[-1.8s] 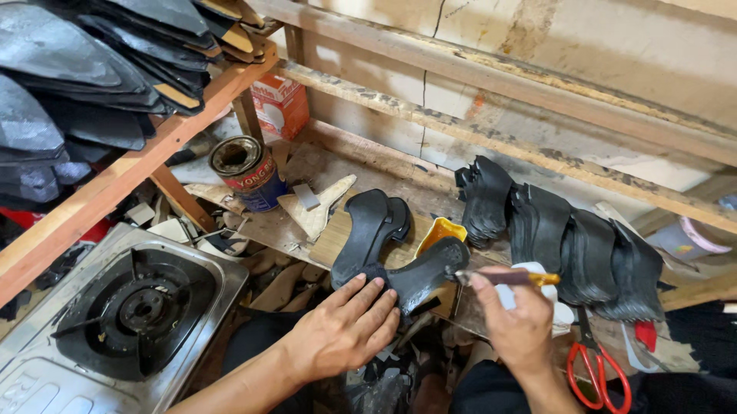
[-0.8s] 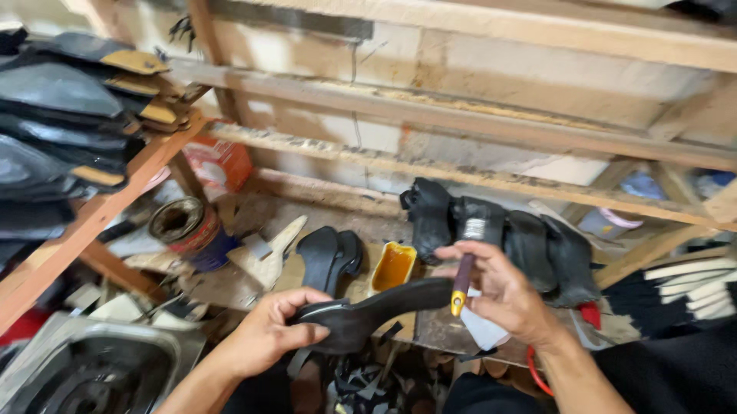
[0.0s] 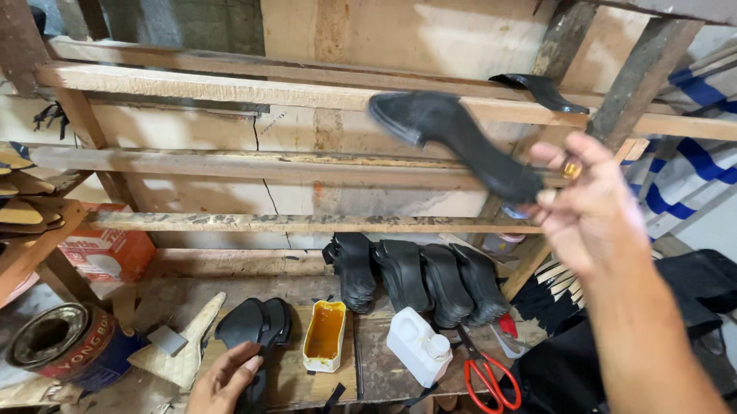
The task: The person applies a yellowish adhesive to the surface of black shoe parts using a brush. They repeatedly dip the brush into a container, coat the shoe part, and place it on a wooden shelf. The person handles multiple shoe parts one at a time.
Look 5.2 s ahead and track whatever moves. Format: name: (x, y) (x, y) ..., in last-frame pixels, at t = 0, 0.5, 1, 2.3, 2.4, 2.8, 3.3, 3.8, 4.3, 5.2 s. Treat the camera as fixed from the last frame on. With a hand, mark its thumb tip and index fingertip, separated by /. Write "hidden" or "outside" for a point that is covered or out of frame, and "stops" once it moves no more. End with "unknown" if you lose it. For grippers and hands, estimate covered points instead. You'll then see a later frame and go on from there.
brush with purple and yellow handle: (564, 170) (537, 77) (556, 89) (327, 322) (332, 321) (359, 318) (369, 324) (371, 348) (373, 376) (393, 365)
black shoe sole: (461, 136) (497, 72) (487, 84) hidden hidden hidden hidden hidden hidden hidden
black shoe sole: (243, 336) (243, 336) (243, 336) (246, 396) (241, 393) outside outside outside outside outside
left hand: (256, 359)/(254, 342) (257, 362)/(258, 345) (255, 365)/(258, 348) (247, 404)/(248, 390) (244, 402)/(248, 394) (269, 411)/(271, 397) outside/(305, 402) outside/(298, 395) outside/(292, 394) outside/(291, 394)
right hand: (552, 201)/(572, 140) (531, 100)/(550, 78) (530, 98)/(562, 76) (320, 333)/(333, 330) (324, 334)/(333, 328) (349, 335)/(354, 336) (347, 345)/(348, 334) (353, 368)/(352, 360) (357, 391)/(356, 382) (370, 384)/(371, 374)

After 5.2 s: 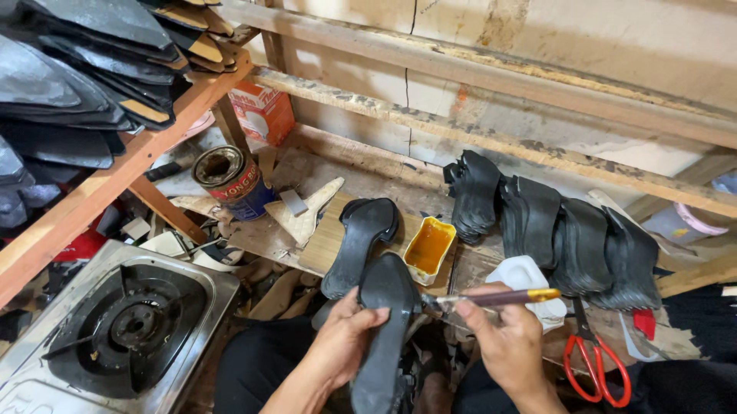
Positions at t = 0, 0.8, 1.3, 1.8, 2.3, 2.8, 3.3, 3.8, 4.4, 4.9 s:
brush with purple and yellow handle: (493, 299) (454, 246) (468, 272) (464, 288) (463, 307) (440, 345) (452, 293) (469, 258) (443, 237) (469, 240)
black shoe sole: (386, 328) (355, 281) (386, 287) (385, 281) (372, 262) (361, 239) (366, 257) (402, 313) (359, 298) (364, 298)
left hand: (376, 297)/(382, 282) (355, 305)/(359, 276) (376, 312)/(386, 278) (376, 306)/(387, 270) (369, 289)/(376, 257) (366, 268)/(360, 239) (384, 287)/(378, 267) (365, 350)/(372, 327) (346, 327)/(348, 305) (346, 332)/(349, 305)
right hand: (461, 306)/(465, 298) (441, 257)/(449, 254) (442, 281)/(442, 272) (439, 296)/(440, 285) (438, 317)/(438, 305) (409, 335)/(422, 325) (427, 308)/(453, 269) (448, 280)/(458, 238) (430, 242)/(436, 240) (459, 240)/(455, 245)

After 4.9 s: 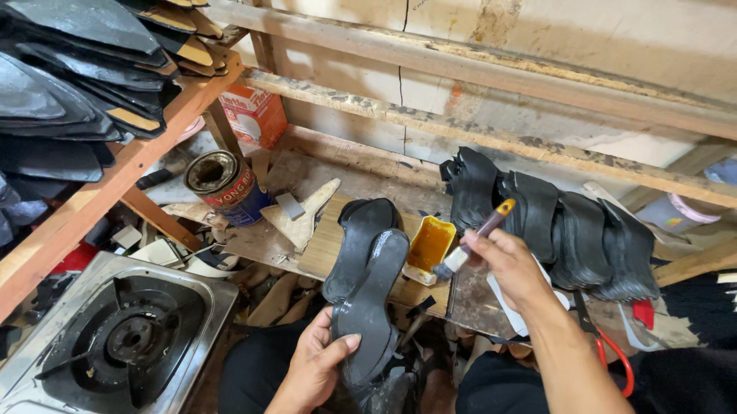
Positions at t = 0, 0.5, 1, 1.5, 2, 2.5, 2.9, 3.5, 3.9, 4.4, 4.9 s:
brush with purple and yellow handle: (476, 238) (481, 254) (463, 273) (473, 267) (452, 286) (436, 274) (425, 281) (440, 242) (452, 268) (456, 290) (447, 332)
black shoe sole: (373, 301) (379, 306) (378, 302) (388, 302) (377, 294) (379, 297) (376, 293) (354, 281) (355, 277) (373, 277) (369, 268)
left hand: (356, 337)/(358, 309) (364, 342)/(367, 309) (364, 339)/(365, 310) (374, 344)/(375, 319) (367, 335)/(367, 310) (370, 341)/(371, 320) (366, 332)/(365, 310) (351, 317)/(347, 291) (353, 311)/(348, 284) (372, 308)/(365, 279) (374, 291)/(364, 266)
right hand: (466, 239)/(461, 244) (447, 255)/(454, 246) (440, 283)/(439, 275) (442, 265)/(449, 252) (429, 296)/(432, 287) (411, 283)/(412, 273) (407, 290)/(408, 282) (429, 249)/(437, 248) (442, 277)/(447, 273) (430, 298)/(432, 289) (424, 326)/(427, 313)

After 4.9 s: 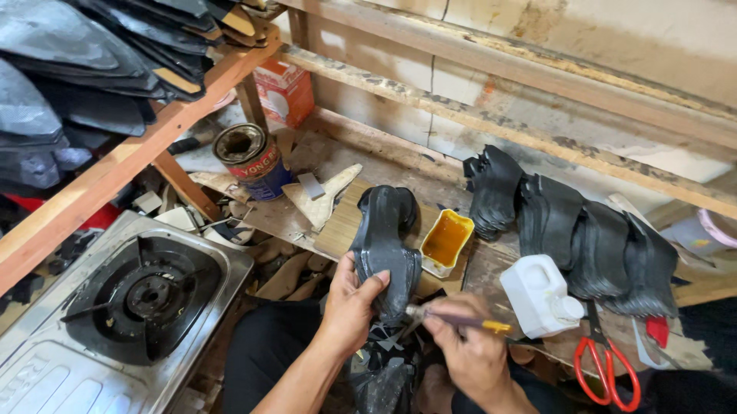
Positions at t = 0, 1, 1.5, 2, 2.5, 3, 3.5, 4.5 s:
brush with purple and yellow handle: (457, 320) (465, 305) (443, 271) (427, 315) (473, 267) (473, 230) (478, 233) (439, 254)
black shoe sole: (385, 251) (384, 261) (390, 271) (392, 270) (404, 274) (371, 247) (350, 269) (382, 304)
left hand: (388, 274)/(379, 249) (380, 293)/(376, 264) (375, 318)/(383, 280) (372, 313)/(383, 281) (380, 322)/(390, 288) (320, 286)/(339, 265) (301, 288)/(321, 271) (342, 314)/(355, 298)
right hand: (435, 311)/(440, 299) (432, 307)/(439, 297) (417, 284)/(421, 273) (407, 326)/(410, 312) (451, 269)/(454, 264) (458, 236)/(464, 234) (463, 245)/(469, 247) (421, 272)/(418, 263)

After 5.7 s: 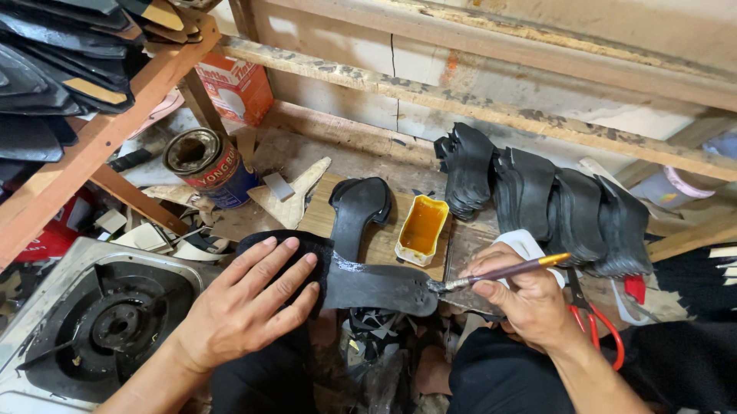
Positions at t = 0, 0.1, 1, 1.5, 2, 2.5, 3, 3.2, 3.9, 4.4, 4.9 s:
brush with purple and yellow handle: (502, 273) (504, 277) (447, 219) (465, 224) (455, 251) (451, 261) (422, 308) (449, 280) (510, 236) (469, 258) outside
black shoe sole: (351, 282) (353, 283) (322, 235) (355, 249) (377, 255) (383, 261) (378, 268) (382, 271) (370, 273) (388, 287) (683, 9)
left hand: (295, 304)/(312, 283) (296, 302)/(314, 282) (289, 292)/(302, 261) (323, 315)/(340, 278) (344, 321)/(361, 287) (352, 324)/(367, 289) (352, 327)/(367, 293) (353, 333)/(368, 298) (324, 294)/(341, 266) (319, 278)/(350, 254) (334, 248)/(368, 234)
right hand: (475, 289)/(471, 276) (474, 292)/(473, 278) (431, 227)/(437, 224) (450, 228)/(451, 225) (437, 244)/(441, 236) (429, 261)/(436, 249) (402, 310)/(407, 296) (427, 285)/(430, 276) (488, 266)/(492, 213) (470, 310)/(448, 240) (713, 171)/outside

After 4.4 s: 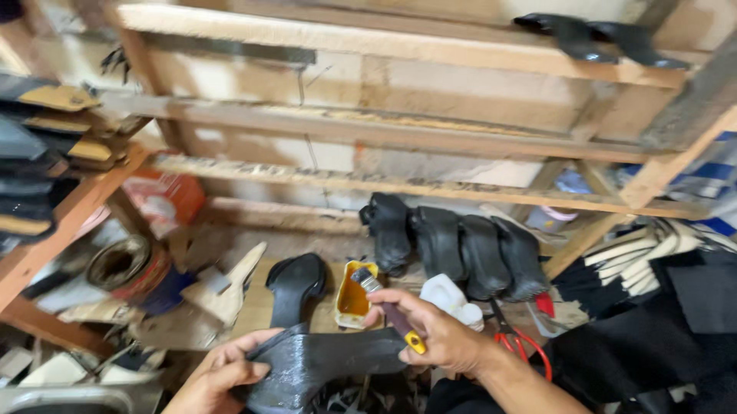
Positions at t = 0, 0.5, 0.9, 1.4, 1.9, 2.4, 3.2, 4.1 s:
brush with purple and yellow handle: (391, 310) (547, 176) outside (533, 1) (590, 78) (412, 396) (430, 306) (385, 286)
black shoe sole: (328, 356) (468, 117) (520, 6) (495, 26) (499, 40) (499, 40) hidden hidden
black shoe sole: (291, 292) (291, 292) (291, 292) (291, 292) (291, 292) (294, 295) (277, 346) outside
left hand: (258, 363)/(288, 333) (273, 331)/(307, 310) (293, 354)/(324, 336) (284, 362)/(320, 346) (296, 368)/(327, 353) (302, 327)/(277, 296) (280, 376)/(277, 364) (295, 410)/(297, 385)
right hand: (401, 359)/(371, 298) (518, 212)/(536, 131) (550, 27)/outside (518, 27)/(528, 7) (536, 107)/(569, 51) (393, 410)/(396, 376) (413, 313)/(404, 307) (376, 295)/(374, 292)

